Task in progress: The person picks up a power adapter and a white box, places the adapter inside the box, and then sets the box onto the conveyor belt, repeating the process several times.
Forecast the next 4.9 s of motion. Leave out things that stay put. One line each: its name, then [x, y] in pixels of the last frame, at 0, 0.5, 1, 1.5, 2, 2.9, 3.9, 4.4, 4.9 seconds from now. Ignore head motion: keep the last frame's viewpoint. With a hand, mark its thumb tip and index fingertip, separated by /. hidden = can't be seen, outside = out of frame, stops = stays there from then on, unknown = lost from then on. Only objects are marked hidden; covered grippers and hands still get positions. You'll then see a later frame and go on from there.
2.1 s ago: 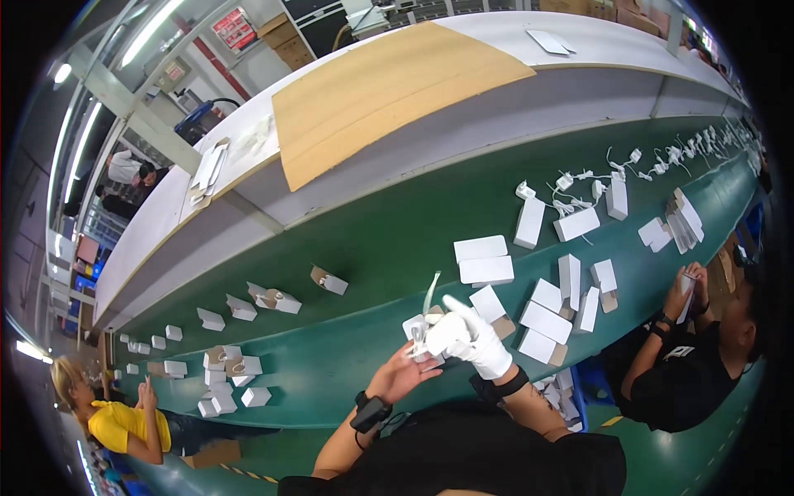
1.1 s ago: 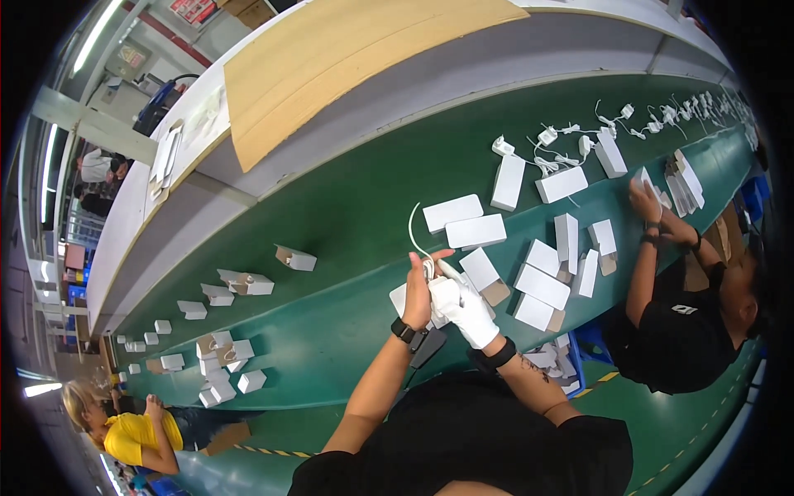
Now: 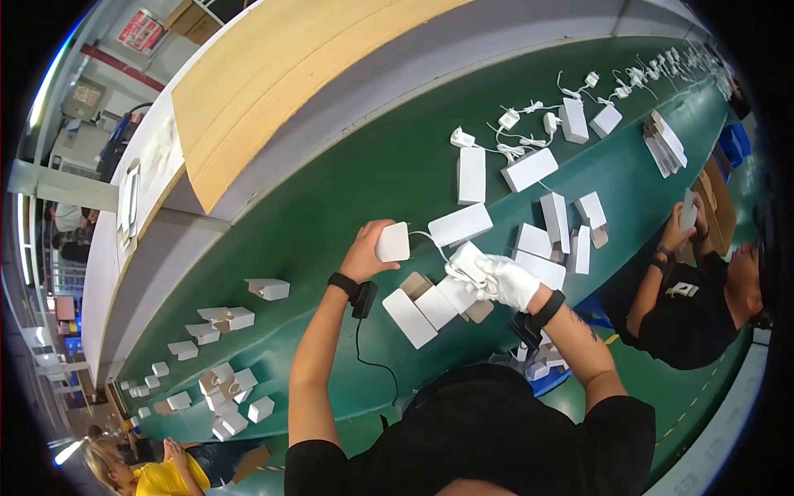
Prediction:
white power adapter with cable: [468, 265] [426, 277] [378, 259] [329, 240] stops
white power adapter with cable: [462, 139] [462, 139] [462, 139] [447, 143] [505, 126] [500, 245] [534, 257] [491, 267] [388, 226]
white power adapter with cable: [551, 122] [551, 122] [551, 122] [551, 122] [551, 122] [551, 122] [551, 122] [551, 122] [529, 138]
small white cardboard box: [392, 243] [418, 288] [416, 257] [332, 243] stops
small white cardboard box: [471, 175] [471, 175] [471, 175] [471, 175] [471, 175] [471, 175] [455, 225] [471, 270] [384, 226]
small white cardboard box: [460, 224] [460, 224] [460, 224] [460, 224] [480, 225] [536, 228] stops
left hand: [401, 267]/[394, 221] [427, 313]/[422, 259] [431, 281]/[417, 239] [360, 257]/[325, 242] [464, 244]/[451, 216] [458, 214]/[454, 207] [447, 250]/[448, 215] [467, 294]/[471, 247] [405, 243]/[383, 215]
right hand: [481, 259]/[463, 261] [430, 289]/[425, 284] [425, 264]/[422, 258] [452, 148]/[461, 141] [522, 110]/[514, 111] [487, 257]/[485, 247] [544, 257]/[518, 252] [485, 273]/[484, 264] [516, 141]/[526, 145]

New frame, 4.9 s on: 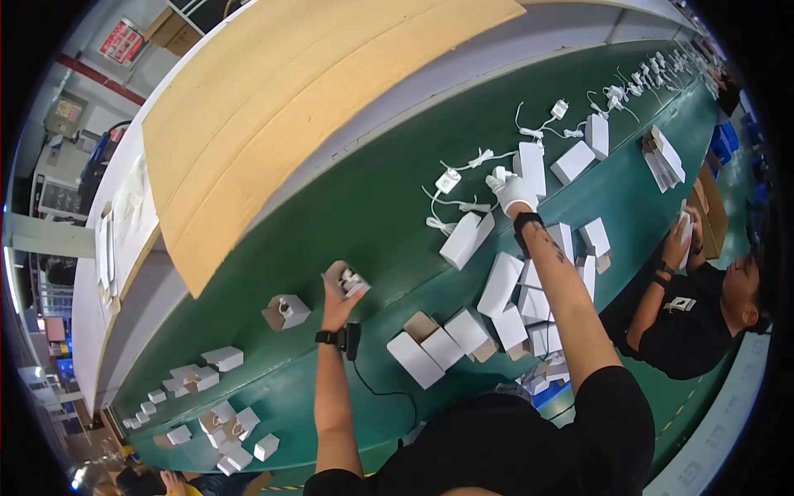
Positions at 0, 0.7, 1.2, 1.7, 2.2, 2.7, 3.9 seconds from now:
white power adapter with cable: [350, 280] [320, 319] stops
white power adapter with cable: [500, 177] [516, 218] [478, 335] [497, 303] [548, 285] [513, 309] [356, 274]
white power adapter with cable: [448, 181] [448, 181] [448, 181] [448, 181] [448, 181] [448, 181] [425, 223]
small white cardboard box: [346, 281] [320, 320] stops
small white cardboard box: [466, 239] [466, 239] [466, 239] [466, 239] [476, 265] [481, 303] [356, 277]
left hand: [369, 295]/[347, 265] [421, 315]/[452, 301] [464, 290]/[477, 272] [480, 271]/[491, 257] [471, 278]/[453, 253] [463, 306]/[468, 274] [391, 314]/[376, 306]
right hand: [487, 179]/[499, 182] [528, 201]/[508, 188] [473, 339]/[469, 315] [491, 305]/[483, 294] [538, 292]/[549, 271] [513, 314]/[510, 289] [424, 233]/[424, 212]

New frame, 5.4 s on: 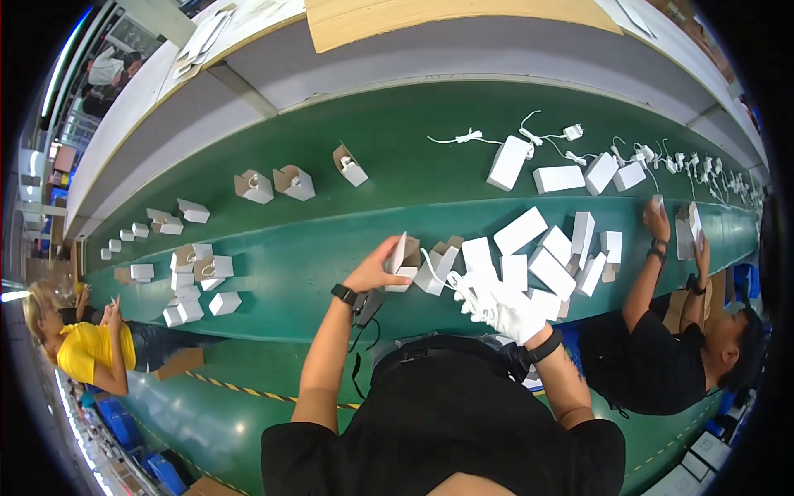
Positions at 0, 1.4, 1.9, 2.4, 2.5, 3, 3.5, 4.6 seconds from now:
white power adapter with cable: [481, 293] [399, 151] [399, 151] [399, 151] [399, 151] [399, 151] [399, 151] hidden
white power adapter with cable: [528, 150] [525, 136] [568, 150] [530, 210] [532, 205] [606, 185] [541, 218] [436, 157]
white power adapter with cable: [572, 131] [572, 131] [572, 131] [572, 131] [572, 131] [572, 131] [572, 131] [550, 137]
small white cardboard box: [402, 260] [407, 152] stops
small white cardboard box: [509, 162] [509, 162] [509, 162] [509, 162] [509, 162] [502, 180] [507, 209] [430, 164]
left hand: [405, 282]/[402, 240] [407, 179]/[374, 149] [519, 206]/[546, 222] [511, 175]/[535, 190] [510, 178]/[520, 187] [493, 194]/[497, 166] [499, 238]/[513, 197] [435, 173]/[398, 146]
right hand: [487, 283]/[461, 283] [518, 150]/[525, 146] [566, 150]/[559, 145] [523, 223]/[522, 205] [524, 218]/[524, 202] [608, 207]/[575, 194] [545, 224]/[543, 203] [545, 142]/[542, 131]

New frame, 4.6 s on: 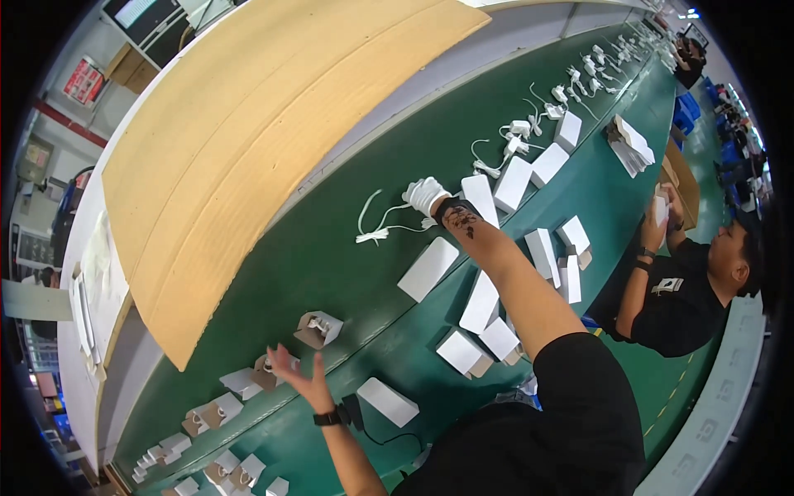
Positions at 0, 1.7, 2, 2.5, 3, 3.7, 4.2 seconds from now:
white power adapter with cable: [419, 195] [528, 327] [496, 361] [486, 347] [404, 314] [293, 365] [293, 365]
white power adapter with cable: hidden hidden hidden hidden hidden [456, 205] [525, 317]
small white cardboard box: [428, 269] [420, 308] [447, 345] [462, 355] [403, 315] [295, 367] [295, 367]
left hand: [319, 355]/[274, 349] [431, 317]/[417, 283] [452, 364]/[441, 312] [476, 371]/[460, 326] [423, 321]/[391, 299] [378, 343]/[347, 339] [449, 304]/[473, 290]
right hand: [417, 204]/[408, 193] [525, 339]/[519, 313] [501, 356]/[489, 339] [482, 353]/[484, 344] [456, 270]/[456, 265] [442, 209]/[443, 204] [530, 332]/[515, 322]

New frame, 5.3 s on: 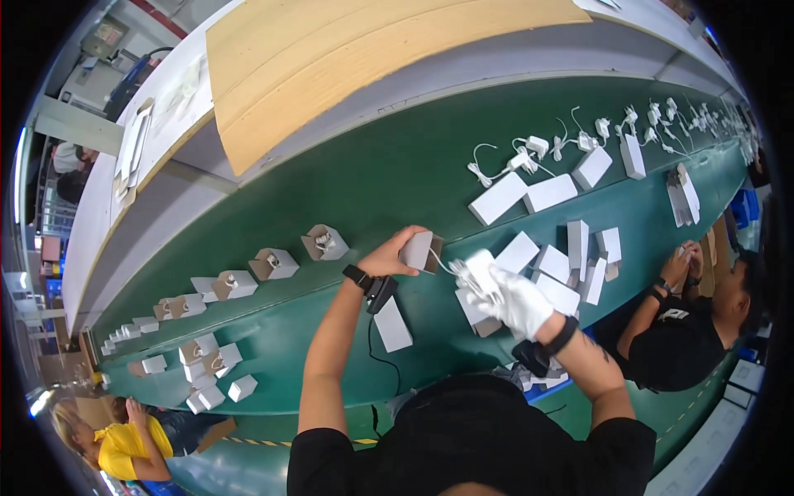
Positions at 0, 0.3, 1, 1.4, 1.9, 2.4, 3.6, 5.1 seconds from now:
white power adapter with cable: [479, 272] [441, 255] [377, 226] [371, 237] stops
white power adapter with cable: [521, 161] [521, 161] [515, 166] [535, 151] [527, 275] [579, 254] [533, 247] [566, 291]
small white cardboard box: [422, 252] [446, 262] [375, 227] [370, 239] stops
small white cardboard box: [498, 198] [498, 198] [498, 198] [498, 198] [498, 198] [494, 213] [496, 244] [522, 275]
left hand: [419, 276]/[426, 232] [448, 297]/[455, 251] [395, 237]/[359, 210] [441, 255]/[445, 243] [509, 219]/[523, 213] [482, 237]/[476, 195] [502, 269]/[489, 225] [513, 286]/[509, 251]
right hand: [497, 261]/[471, 266] [474, 273]/[473, 263] [502, 166]/[516, 160] [528, 160]/[524, 152] [518, 282]/[512, 256] [576, 270]/[552, 251] [512, 247]/[511, 240] [544, 285]/[538, 264]

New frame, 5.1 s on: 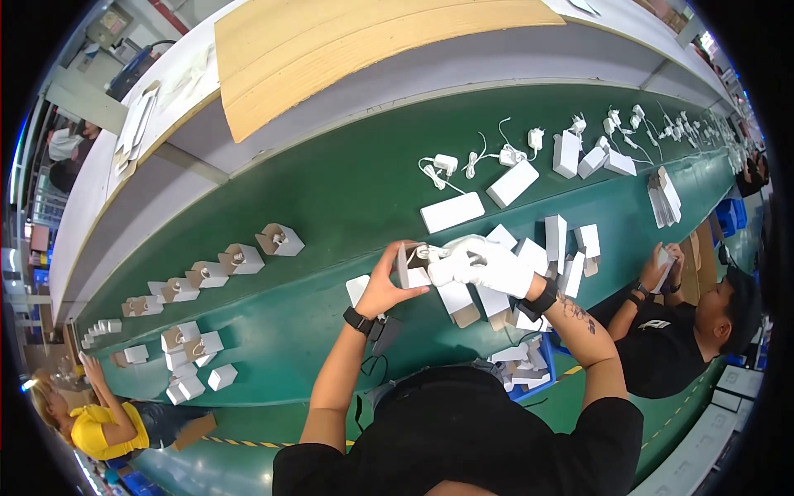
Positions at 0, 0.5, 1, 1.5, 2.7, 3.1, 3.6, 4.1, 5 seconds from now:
white power adapter with cable: [444, 267] [466, 284] [486, 283] [447, 263] [332, 216] stops
white power adapter with cable: [445, 162] [445, 162] [445, 162] [445, 162] [437, 174] [444, 164] [509, 232] [504, 239] [524, 262]
small white cardboard box: [413, 265] [418, 275] [421, 273] [427, 265] [330, 221] stops
small white cardboard box: [452, 212] [452, 212] [452, 212] [452, 212] [452, 212] [452, 212] [452, 212] [452, 212] [486, 265]
left hand: [427, 291]/[418, 249] [416, 282]/[421, 250] [422, 297]/[417, 251] [436, 295]/[428, 250] [346, 232]/[319, 215] [411, 279]/[396, 259] [468, 229]/[495, 227] [466, 217]/[457, 190] [483, 292]/[487, 246]
right hand: [457, 284]/[448, 259] [473, 275]/[458, 270] [489, 276]/[471, 271] [441, 279]/[442, 270] [436, 178]/[430, 171] [436, 167]/[431, 158] [508, 248]/[500, 222] [495, 251]/[489, 241] [513, 271]/[507, 261]

